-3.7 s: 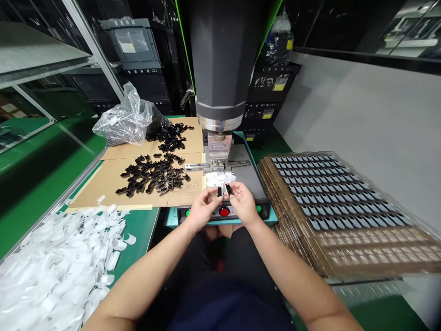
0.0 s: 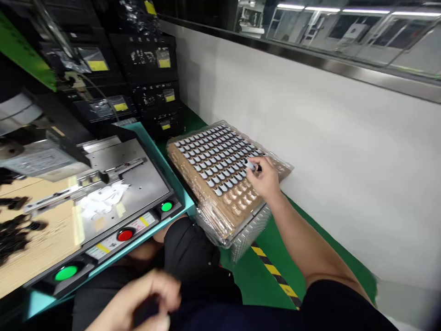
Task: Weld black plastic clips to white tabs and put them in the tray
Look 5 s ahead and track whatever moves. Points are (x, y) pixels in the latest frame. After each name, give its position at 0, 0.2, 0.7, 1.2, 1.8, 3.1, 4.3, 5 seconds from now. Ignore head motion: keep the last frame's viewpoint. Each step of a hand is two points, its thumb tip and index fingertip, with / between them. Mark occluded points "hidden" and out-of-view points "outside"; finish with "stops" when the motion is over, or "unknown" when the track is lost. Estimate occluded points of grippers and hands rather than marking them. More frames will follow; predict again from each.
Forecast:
black clip welded to white tab: (252, 165) (208, 202) (159, 235) (149, 236) (129, 242) (115, 248) (121, 244) (123, 246)
black clip welded to white tab: (258, 169) (223, 208) hidden hidden (152, 239) (139, 252) (142, 230) (136, 240)
left hand: (172, 296)/(170, 277) (182, 223)/(186, 215) (154, 243)/(165, 227) (145, 244)/(155, 231) (131, 252)/(128, 239) (110, 247)/(127, 229) (114, 247)/(132, 228) (114, 249)/(131, 231)
right hand: (250, 169)/(249, 160) (210, 206)/(204, 195) (177, 231)/(153, 231) (164, 235)/(137, 239) (141, 235)/(132, 237) (128, 252)/(119, 243) (132, 242)/(142, 224) (139, 242)/(127, 239)

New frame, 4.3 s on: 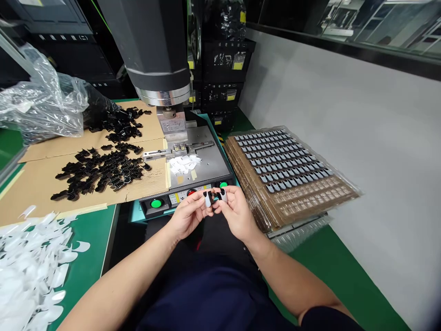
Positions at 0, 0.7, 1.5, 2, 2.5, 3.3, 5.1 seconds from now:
black clip welded to white tab: (207, 199) (208, 201) (208, 200) (213, 203) (209, 200) (211, 202) (349, 177)
black clip welded to white tab: (223, 194) (222, 198) (226, 193) (232, 200) (226, 210) (227, 207) hidden
left hand: (206, 198)/(213, 191) (207, 199)/(213, 193) (206, 200)/(212, 194) (212, 201)/(213, 196) (216, 202)/(209, 201) (217, 206)/(218, 206) unknown
right hand: (218, 200)/(222, 191) (221, 202)/(219, 195) (227, 196)/(231, 194) (228, 203)/(226, 195) (217, 207)/(216, 198) (216, 204)/(217, 201) (341, 185)/(346, 178)

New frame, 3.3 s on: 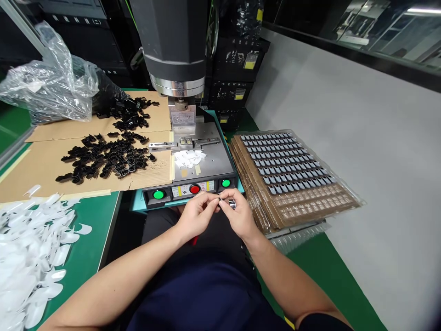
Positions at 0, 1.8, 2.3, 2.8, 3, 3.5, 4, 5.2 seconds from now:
black clip welded to white tab: (218, 197) (353, 186) (345, 185) stops
black clip welded to white tab: (232, 203) hidden (343, 190) (339, 186) stops
right hand: (220, 200)/(221, 197) (344, 194)/(349, 187) (337, 192)/(341, 188) (269, 161)/(268, 156) (220, 161)/(217, 157) (186, 165)/(188, 158) (190, 160)/(188, 161) (206, 152)/(204, 150)

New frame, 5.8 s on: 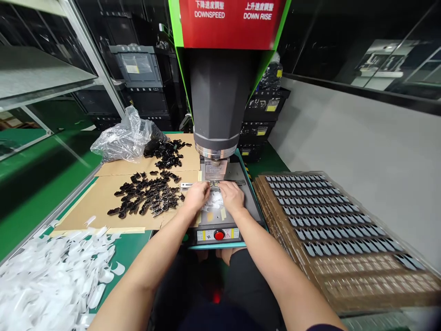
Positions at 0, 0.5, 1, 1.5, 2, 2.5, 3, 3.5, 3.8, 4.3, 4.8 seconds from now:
black plastic clip: hidden hidden hidden hidden (173, 203) (177, 205) (206, 183) (211, 183) stops
black plastic clip: hidden (181, 196) (181, 196) (181, 196) (181, 196) (183, 199) (218, 183) stops
left hand: (209, 188)/(210, 188) (213, 190)/(213, 188) (172, 202)/(174, 196) (176, 207)/(179, 207) (173, 208)/(175, 207) (175, 211)/(179, 209) (207, 186)/(207, 184) (210, 191)/(209, 181) (187, 231)/(193, 207) (185, 233)/(192, 210) (216, 212)/(208, 194)
right hand: (222, 188)/(217, 185) (220, 190)/(214, 183) (196, 198)/(195, 190) (189, 197)/(187, 195) (186, 197)/(181, 195) (185, 202)/(183, 199) (218, 186)/(218, 182) (221, 191)/(220, 181) (250, 222)/(247, 206) (248, 223)/(244, 207) (222, 205)/(225, 190)

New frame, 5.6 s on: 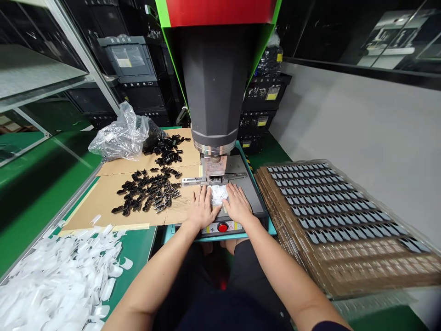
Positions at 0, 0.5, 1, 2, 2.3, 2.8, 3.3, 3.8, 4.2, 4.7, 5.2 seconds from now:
white plastic tab: hidden hidden hidden (214, 223) (210, 226) (209, 228) (210, 231) (241, 250) (399, 252) hidden hidden
white plastic tab: hidden hidden hidden (219, 222) (227, 222) (225, 224) (227, 228) hidden hidden hidden hidden
black plastic clip: (213, 178) (213, 178) (213, 188) (214, 218) (210, 218) (212, 223) (213, 226) (232, 243) (395, 246) outside hidden
black plastic clip: (218, 178) (218, 178) (220, 176) (222, 220) (226, 216) (222, 223) (224, 226) hidden hidden hidden outside
left hand: (220, 205)/(210, 188) (212, 188)/(207, 175) unknown
right hand: (223, 199)/(225, 186) (223, 187)/(223, 176) (219, 176)/(218, 173) (220, 225)/(223, 216) (226, 220)/(226, 210) (227, 222)/(223, 213) (228, 225)/(224, 217) (227, 253)/(231, 241) (378, 251)/(377, 243) (440, 276)/outside outside

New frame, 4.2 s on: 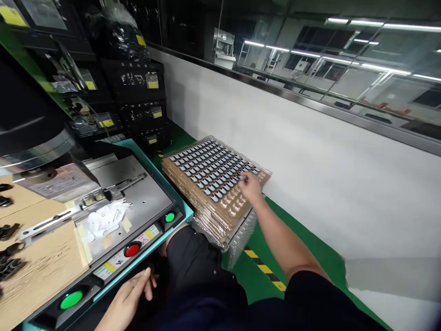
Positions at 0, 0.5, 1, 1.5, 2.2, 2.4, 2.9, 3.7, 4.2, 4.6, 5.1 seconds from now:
white plastic tab: (243, 177) hidden hidden hidden (254, 174) (254, 174) (254, 174) hidden hidden hidden hidden
black plastic clip: (242, 175) (264, 174) hidden hidden (252, 173) (252, 173) (252, 173) hidden hidden hidden hidden
black plastic clip: hidden hidden (267, 170) (261, 172) (250, 175) (250, 175) (250, 175) hidden hidden hidden hidden
white plastic tab: hidden hidden hidden hidden hidden (94, 225) (77, 221) (85, 196) hidden hidden hidden
white plastic tab: hidden hidden hidden hidden hidden (117, 208) (119, 201) (98, 189) hidden hidden hidden
black plastic clip: hidden hidden hidden hidden hidden hidden hidden hidden outside outside (6, 269)
black plastic clip: hidden hidden hidden hidden hidden hidden hidden hidden hidden (30, 250) (47, 236)
left hand: (152, 269)/(148, 299) (155, 279)/(150, 306) (159, 283)/(152, 304) (155, 279)/(151, 300) (92, 237)/(89, 226) (94, 233)/(94, 227) (72, 227)/(79, 218) (90, 205)/(95, 193) (6, 267)/(9, 264) outside (15, 268)/(8, 276)
right hand: (240, 182)/(239, 176) (263, 177)/(264, 174) (267, 175)/(268, 169) (262, 171)/(261, 166) (132, 209)/(122, 208) (123, 211)/(116, 212) (124, 203)/(120, 204) (113, 194)/(92, 190) (68, 228)/(48, 220) (33, 258)/(25, 248) (59, 234)/(46, 235)

